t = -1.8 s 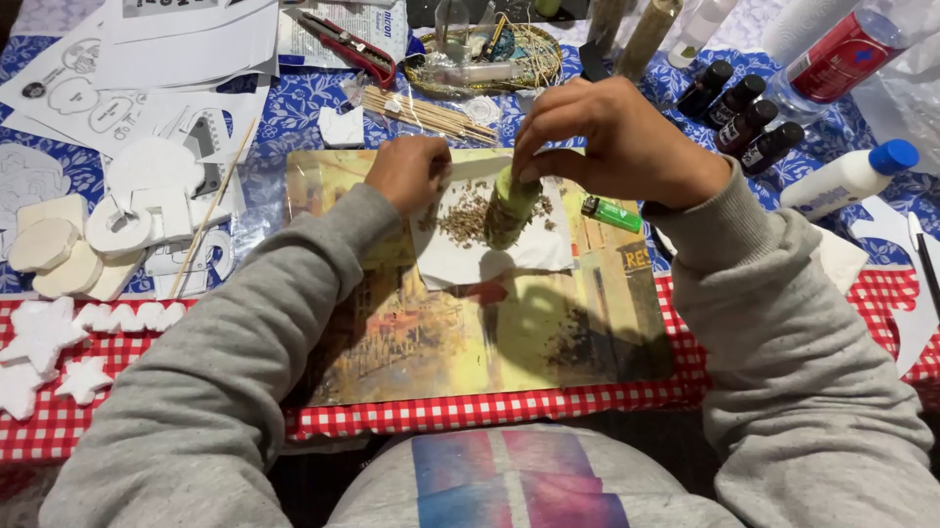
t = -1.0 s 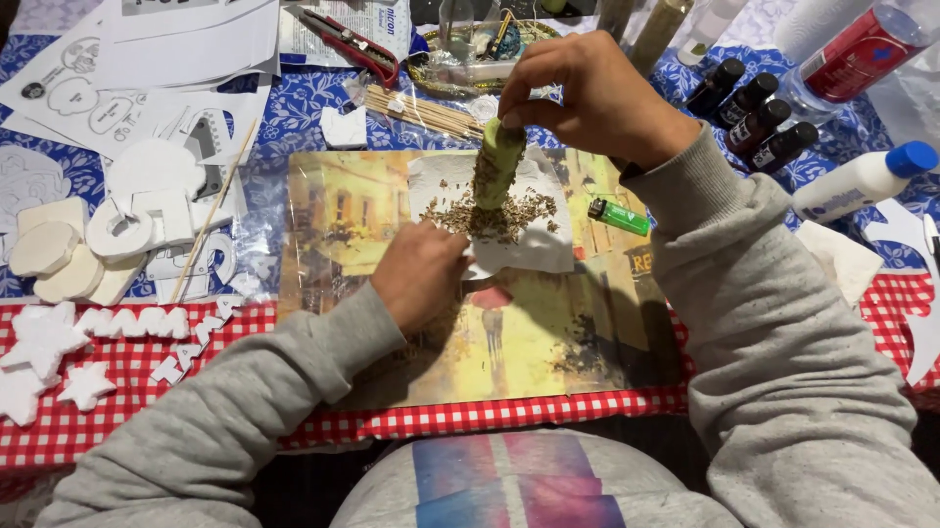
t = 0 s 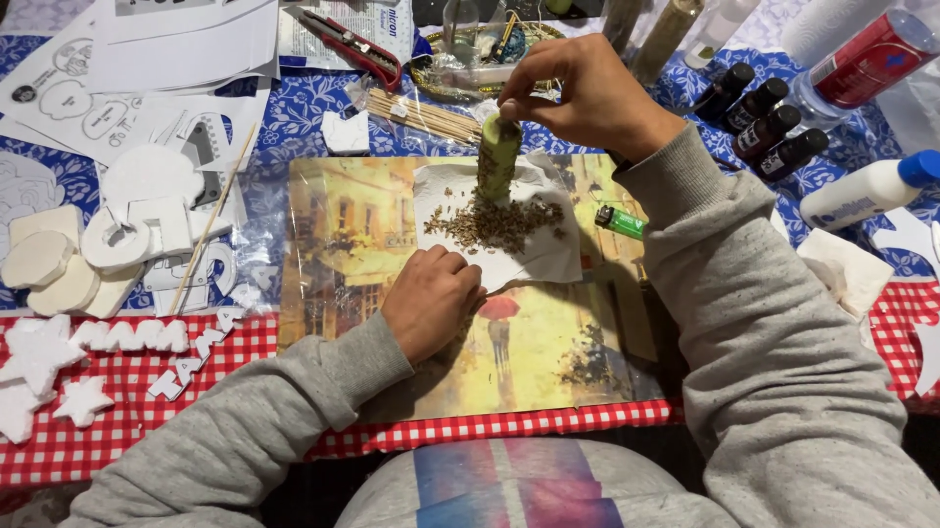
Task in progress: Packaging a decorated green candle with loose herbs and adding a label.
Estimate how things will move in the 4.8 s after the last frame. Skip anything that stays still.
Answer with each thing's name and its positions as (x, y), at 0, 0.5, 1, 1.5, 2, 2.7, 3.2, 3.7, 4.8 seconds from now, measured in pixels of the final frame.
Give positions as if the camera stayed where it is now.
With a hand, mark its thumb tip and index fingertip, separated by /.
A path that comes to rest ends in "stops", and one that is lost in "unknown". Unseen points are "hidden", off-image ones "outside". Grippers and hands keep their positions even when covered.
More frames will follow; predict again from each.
clear cellophane bag: (261, 238) (261, 238) (261, 238) (261, 238) (261, 238) (261, 238) (261, 238) (267, 230) (303, 250)
left hand: (483, 293)/(465, 288) (477, 252)/(463, 232) (479, 236)/(494, 219) (390, 186)/(479, 202) (373, 199)/(481, 202) (407, 309)/(372, 305) (424, 249)/(532, 285) (305, 274)/(294, 289) (352, 280)/(349, 255)
right hand: (506, 109)/(505, 101) (518, 91)/(508, 85) (515, 247)/(493, 223) (492, 287)/(476, 220) (504, 284)/(496, 217) (525, 285)/(508, 253) (459, 395)/(422, 334) (582, 298)/(571, 285) (535, 312)/(525, 295)

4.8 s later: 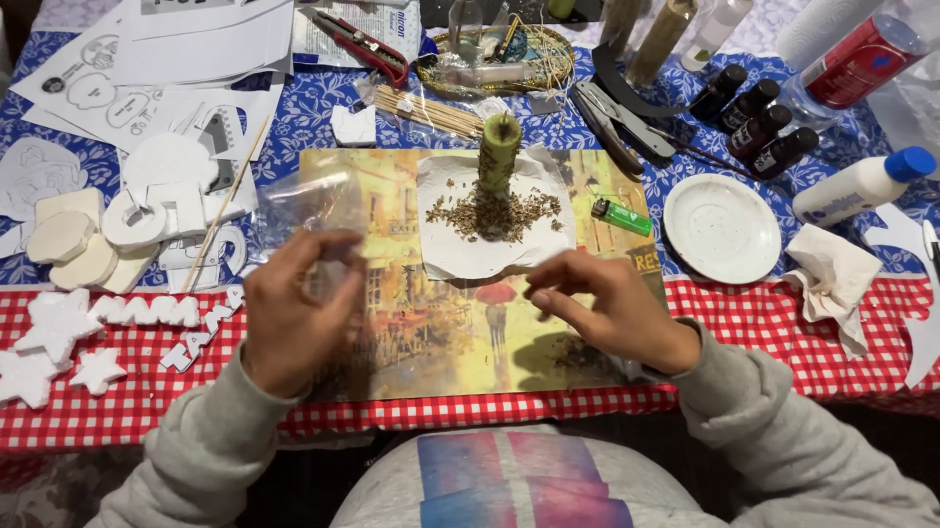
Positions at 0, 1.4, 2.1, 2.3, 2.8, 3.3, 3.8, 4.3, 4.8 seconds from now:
clear cellophane bag: (311, 235) (504, 280) (493, 302) (495, 305) (537, 202) (514, 241) (502, 323) (506, 318) (506, 287)
left hand: (360, 266)/(357, 241) (473, 234)/(476, 222) (483, 217)/(480, 213) (509, 234)/(506, 229) (490, 224)/(501, 214) (480, 254)/(489, 206) (469, 286)/(469, 274) (470, 274)/(471, 261) (469, 258)/(475, 260)
right hand: (542, 302)/(533, 284) (526, 286)/(513, 270) (528, 392)/(500, 353) (543, 320)/(531, 239) (590, 188)/(587, 141) (559, 249)/(563, 219) (551, 279)/(553, 260) (553, 268)/(546, 252) (555, 235)/(547, 232)

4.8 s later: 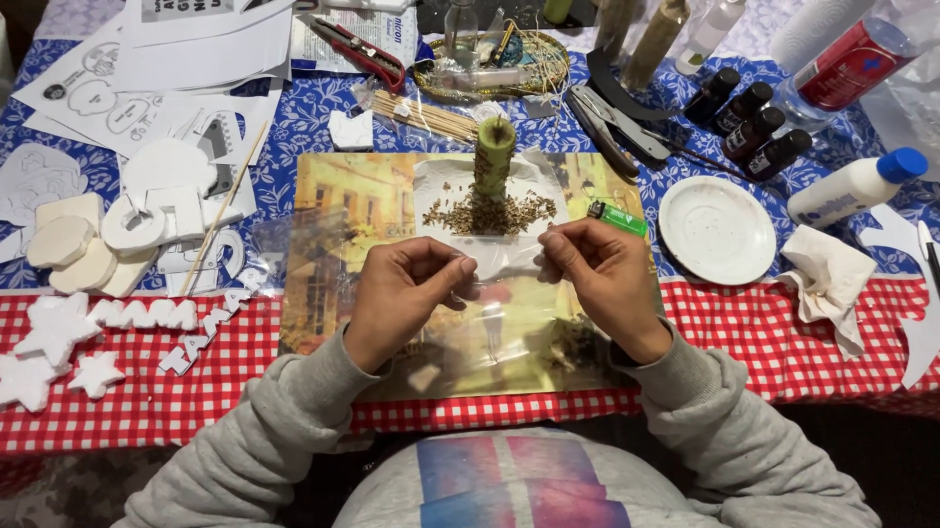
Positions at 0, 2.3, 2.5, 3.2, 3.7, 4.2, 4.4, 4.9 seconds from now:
clear cellophane bag: (502, 293) (477, 280) (474, 249) (472, 253) (441, 138) (474, 144) (481, 143) (468, 154)
black-handled scissors: hidden hidden hidden (584, 430) (648, 244) (544, 246) (543, 239) (581, 238)
left hand: (466, 265)/(471, 267) (443, 258)/(451, 254) (431, 240)/(440, 237) (424, 243)/(435, 238) (377, 124)/(394, 117) (428, 120)/(436, 108) (438, 109)/(444, 98) (421, 143)/(435, 135)

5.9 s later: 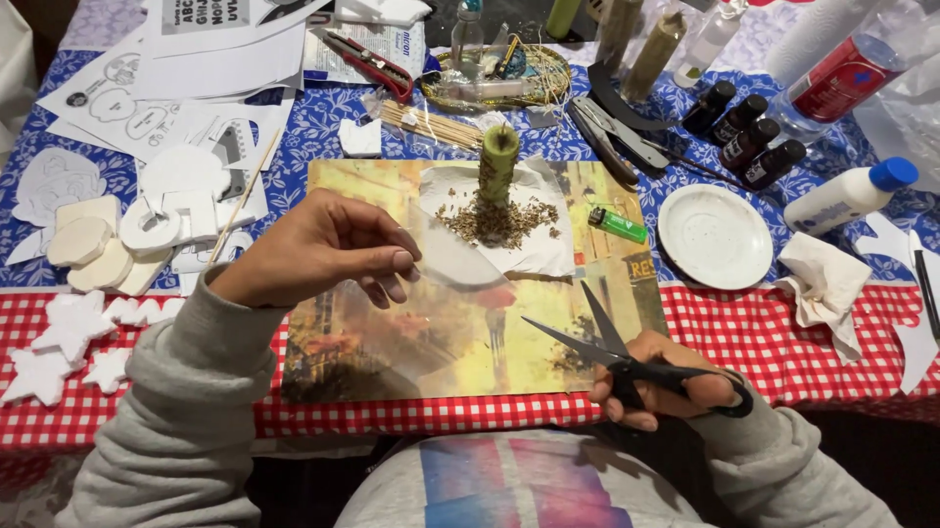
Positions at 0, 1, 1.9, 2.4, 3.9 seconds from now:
clear cellophane bag: (433, 301) (460, 325) (467, 348) (475, 353) (505, 374)
black-handled scissors: (629, 367) (581, 352) (584, 353) (585, 353) (576, 348)
left hand: (401, 255)/(416, 257) (446, 294)/(459, 294) (457, 313)/(468, 315) (467, 324)/(476, 328) (496, 346)/(498, 354)
right hand: (726, 377)/(603, 380) (660, 373)/(546, 376) (654, 381)/(574, 393) (649, 383)/(576, 395) (641, 371)/(563, 390)

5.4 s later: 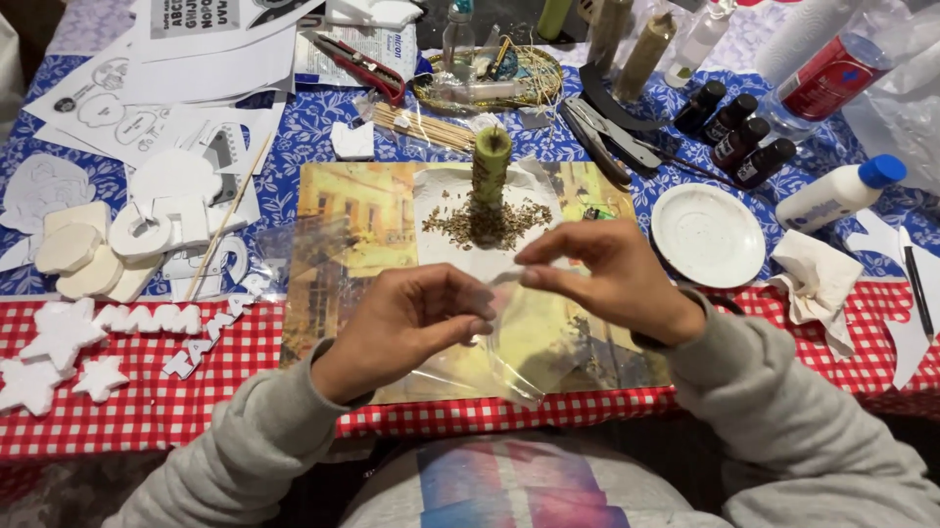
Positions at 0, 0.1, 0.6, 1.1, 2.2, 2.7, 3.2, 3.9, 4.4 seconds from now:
clear cellophane bag: (477, 349) (458, 360) (462, 413) (427, 323) (512, 240) (510, 244) (502, 283) (497, 355) (501, 373)
clear cellophane offcut strip: (507, 286) (494, 238) (293, 158) hidden hidden hidden hidden hidden hidden
left hand: (477, 325)/(488, 295) (456, 334)/(465, 293) (421, 396)/(430, 371) (393, 291)/(397, 269) (460, 329)/(460, 306) (453, 334)/(459, 336) (465, 340)/(447, 224) (511, 289)/(509, 286) (465, 385)/(468, 372)
right hand: (533, 278)/(523, 229) (506, 240)/(498, 227) (306, 149)/(308, 131) (407, 252)/(385, 227) (562, 154)/(568, 139) (560, 166)/(570, 166) (535, 242)/(534, 235) (547, 343)/(533, 315) (565, 369)/(536, 366)

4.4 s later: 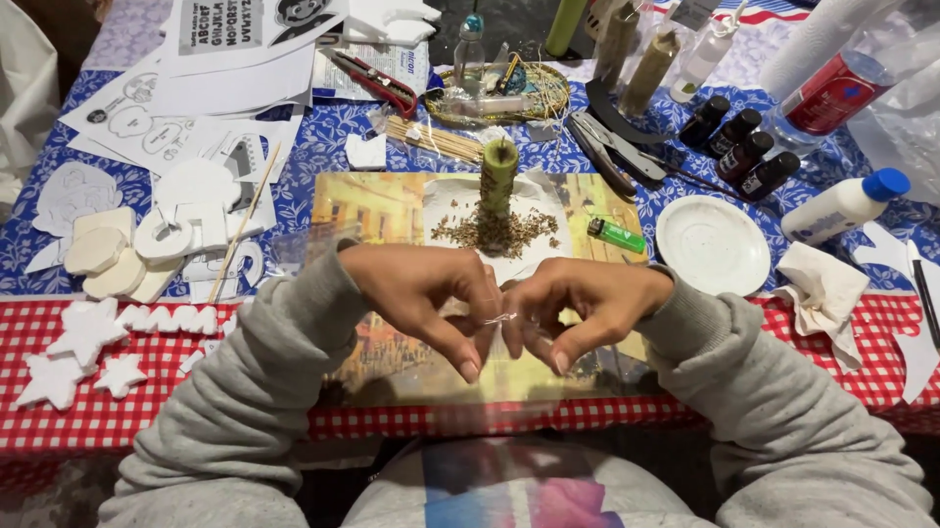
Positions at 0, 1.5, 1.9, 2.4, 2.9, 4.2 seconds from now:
clear cellophane bag: (499, 374) (490, 392) (516, 393) (509, 349) (501, 348) (491, 308)
left hand: (465, 383)/(469, 373) (456, 389)/(469, 380) (464, 397)/(474, 384) (464, 394)/(471, 362) (467, 392)/(475, 358) (451, 310)/(472, 302)
right hand: (560, 370)/(534, 368) (575, 378)/(558, 373) (587, 428)/(574, 409) (550, 374)/(516, 356) (545, 359)/(521, 354) (512, 151)/(508, 136)

